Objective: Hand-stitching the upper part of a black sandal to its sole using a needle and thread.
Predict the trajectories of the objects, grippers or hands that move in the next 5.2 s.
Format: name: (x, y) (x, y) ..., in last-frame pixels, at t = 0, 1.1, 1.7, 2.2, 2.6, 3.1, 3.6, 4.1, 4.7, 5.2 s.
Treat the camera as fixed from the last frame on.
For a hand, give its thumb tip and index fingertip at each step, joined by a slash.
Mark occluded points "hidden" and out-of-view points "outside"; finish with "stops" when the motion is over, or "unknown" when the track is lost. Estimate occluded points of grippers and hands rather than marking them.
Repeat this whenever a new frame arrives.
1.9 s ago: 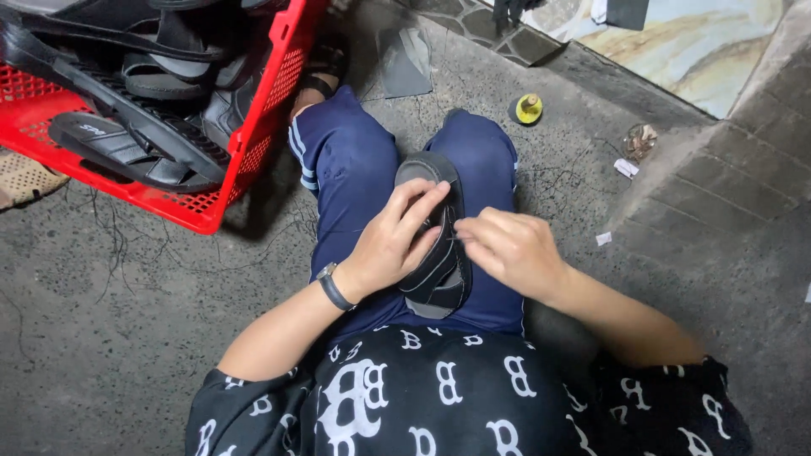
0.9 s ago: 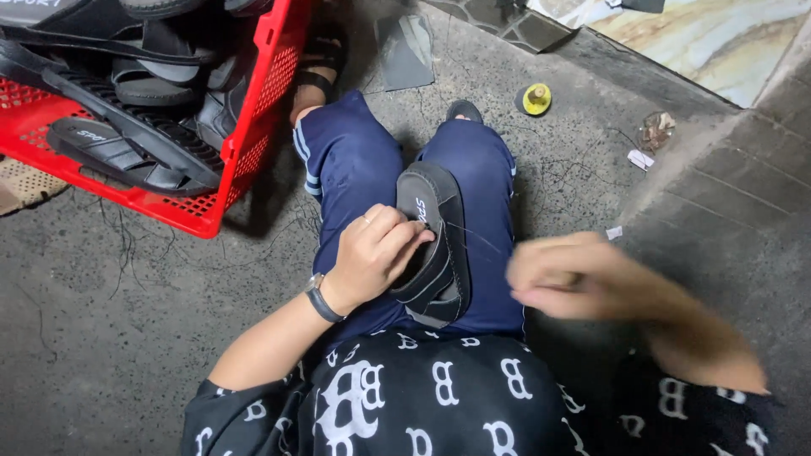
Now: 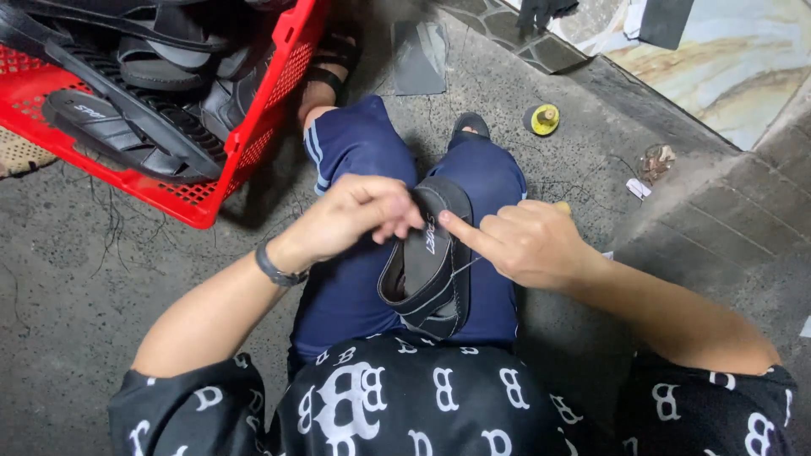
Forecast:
wooden-handled stitching awl: (558, 210) (499, 233) (486, 232) (502, 243) (497, 241) (486, 246) hidden hidden (503, 225) hidden
thin sewing thread: (465, 266) hidden (429, 235) (430, 240) (431, 243) (433, 247) (373, 200) (470, 247) (452, 237) (437, 229)
left hand: (404, 198)/(417, 219) (431, 247)/(427, 219) (431, 270)/(404, 273) (455, 269)/(453, 221) (423, 255)/(427, 192) (439, 264)/(458, 197) (302, 149)/(290, 119) (392, 167)/(401, 188) (391, 216)/(400, 187) (443, 247)/(435, 211)
right hand: (490, 231)/(437, 214) (492, 238)/(455, 223) (470, 241)/(464, 226) (495, 235)/(455, 221) (462, 244)/(459, 244) (463, 240)/(451, 240) unknown

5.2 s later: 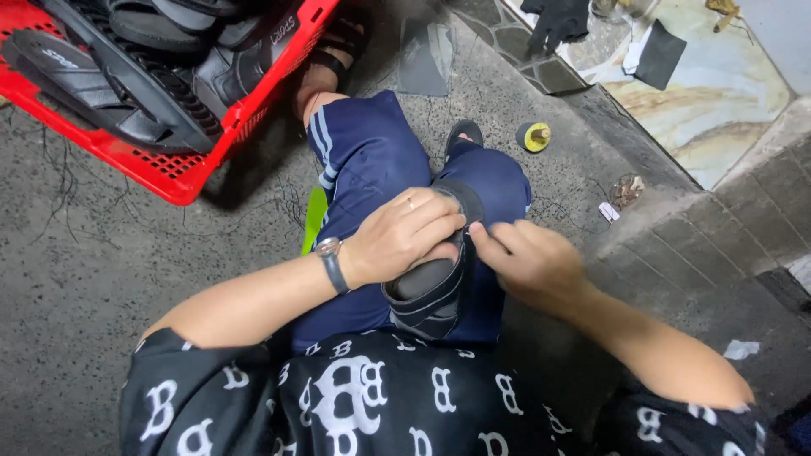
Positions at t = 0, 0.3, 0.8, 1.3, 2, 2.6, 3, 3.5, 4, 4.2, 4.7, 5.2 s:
thin sewing thread: (461, 237) (452, 231) (480, 237) (507, 242) (596, 240) (402, 193) (443, 217) (494, 247) (316, 176) (316, 176) (468, 238) (481, 226)
left hand: (468, 256)/(461, 219) (451, 265)/(433, 264) (446, 266)/(453, 269) (473, 247)/(482, 218) (458, 238)/(454, 207) (328, 152)/(305, 150) (447, 240)/(431, 247) (435, 240)/(438, 240) (460, 243)/(461, 212) (470, 244)/(464, 213) (455, 240)/(464, 236) (461, 243)/(444, 219)
right hand: (498, 238)/(469, 227) (482, 244)/(477, 228) (482, 242)/(471, 224) (568, 260)/(525, 227) (701, 256)/(692, 262) (712, 212)/(714, 215) (494, 235)/(477, 212) (492, 254)/(486, 215) (512, 242)/(479, 220) (501, 242)/(477, 224) (482, 241)/(477, 222) (509, 265)/(496, 238)

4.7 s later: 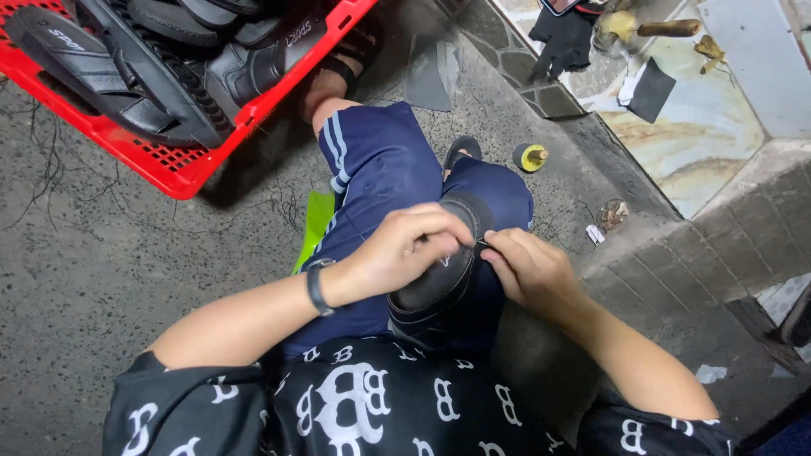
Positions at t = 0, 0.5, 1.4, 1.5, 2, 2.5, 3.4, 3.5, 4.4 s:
black sandal with grey insole: (438, 261) (445, 267) (452, 262) (452, 262) (444, 266) (439, 265) (446, 271) (447, 271) (455, 275)
wooden-handled stitching awl: hidden hidden hidden hidden (528, 244) (524, 230) (518, 237) (515, 238) (489, 241)
thin sewing thread: (475, 246) (490, 235) (515, 217) (512, 222) (497, 247) hidden hidden hidden (494, 232)
left hand: (461, 248)/(470, 244) (467, 250)/(452, 226) (429, 224)/(431, 193) (455, 236)/(433, 245) (450, 245)/(452, 239) (469, 248)/(464, 214) (474, 249)/(480, 218) (485, 248)/(499, 223) (445, 261)/(484, 197)
right hand: (485, 250)/(481, 230) (511, 274)/(500, 247) (540, 228)/(541, 208) (494, 241)/(483, 211) (500, 240)/(490, 212) (513, 237)/(478, 219) (509, 238)/(480, 217) (533, 243)/(498, 218) (461, 243)/(455, 235)

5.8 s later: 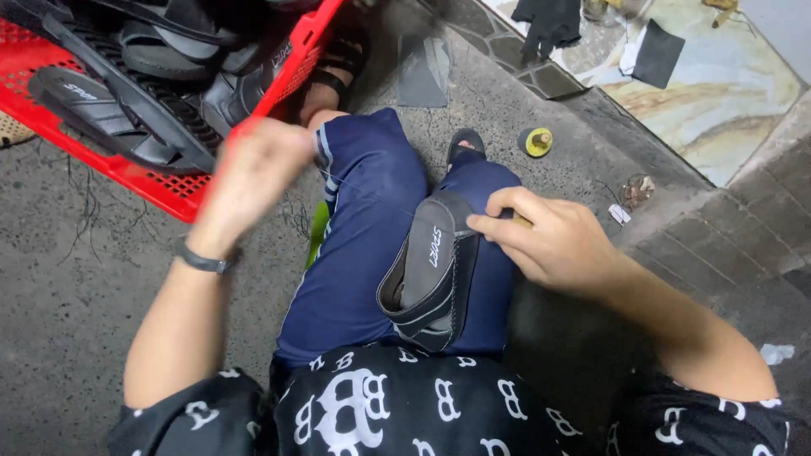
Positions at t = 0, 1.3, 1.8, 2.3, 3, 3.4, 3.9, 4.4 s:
black sandal with grey insole: (430, 271) (462, 270) (476, 280) (450, 227) (464, 250) (457, 240) (481, 247) (489, 240)
wooden-handled stitching awl: (520, 222) (533, 325) (538, 315) (491, 255) (513, 279) (516, 272) hidden hidden
thin sewing thread: hidden (391, 269) (384, 299) (384, 299) (384, 299) (438, 281) (502, 260) hidden
left hand: (314, 158)/(316, 165) (404, 284)/(373, 274) (368, 371)/(355, 370) (476, 313)/(463, 303) (492, 301)/(466, 286) (449, 271)/(442, 262) (487, 279)/(472, 275) (486, 254)/(483, 230)
right hand: (494, 232)/(474, 223) (509, 313)/(512, 295) (516, 312)/(525, 285) (473, 264)/(474, 229) (504, 283)/(505, 250) (511, 275)/(511, 244) (516, 269)/(515, 241) (513, 273)/(519, 259)

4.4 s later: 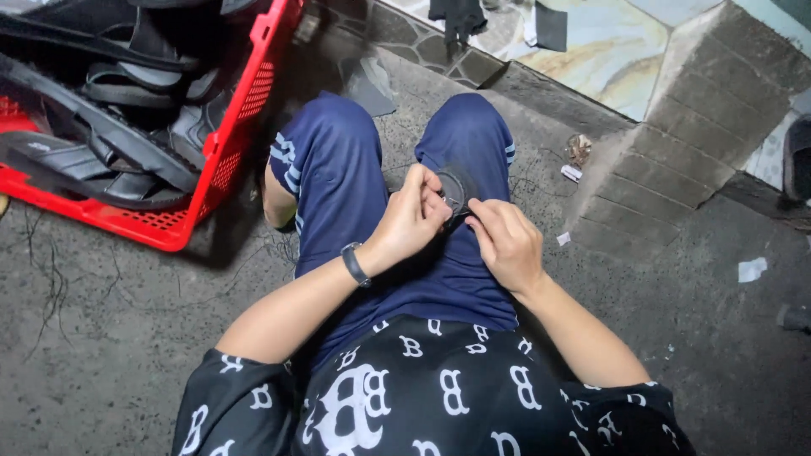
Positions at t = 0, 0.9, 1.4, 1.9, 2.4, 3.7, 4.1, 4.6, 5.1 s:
black sandal with grey insole: (444, 200) (430, 194) (419, 199) (410, 197) (413, 198) (411, 200) (408, 197) (406, 216) (406, 193)
wooden-handled stitching awl: hidden hidden hidden hidden (459, 219) (459, 200) (484, 204) hidden hidden
thin sewing thread: hidden hidden (352, 149) (448, 200) (431, 199) hidden hidden hidden hidden
left hand: (444, 213)/(435, 191) (422, 228)/(432, 168) (270, 109)/(254, 105) (408, 181)/(422, 195) (399, 190)/(407, 161) (395, 184)/(403, 162) (374, 146)/(402, 154) (406, 171)/(419, 166) (375, 190)/(379, 166)
right hand: (470, 218)/(470, 201) (462, 216)/(456, 213) (709, 193)/(707, 193) (458, 198)/(441, 174) (448, 216)/(453, 182) (456, 195)/(452, 171) (454, 208)/(466, 159) (452, 201)/(429, 185) (472, 211)/(446, 192)

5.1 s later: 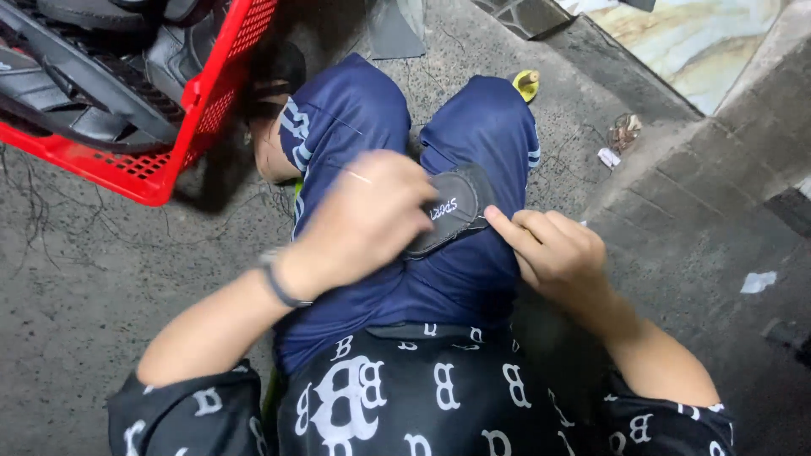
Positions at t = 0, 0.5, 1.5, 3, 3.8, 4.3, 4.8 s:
black sandal with grey insole: (446, 210) (448, 207) (448, 201) (428, 209) (444, 208) (448, 202) (443, 212)
thin sewing thread: hidden (459, 217) hidden hidden (458, 211) (470, 224) (452, 239)
left hand: (413, 208)/(421, 182) (469, 246)/(452, 236) (439, 251)/(464, 176) (388, 182)/(398, 154) (440, 221)/(451, 208) (465, 230)/(462, 184) (453, 253)/(453, 184)
right hand: (515, 233)/(490, 208) (488, 225)/(484, 212) (474, 237)/(464, 229) (509, 225)/(472, 209) (475, 231)/(473, 207) (491, 251)/(489, 231) (463, 238)/(457, 231)

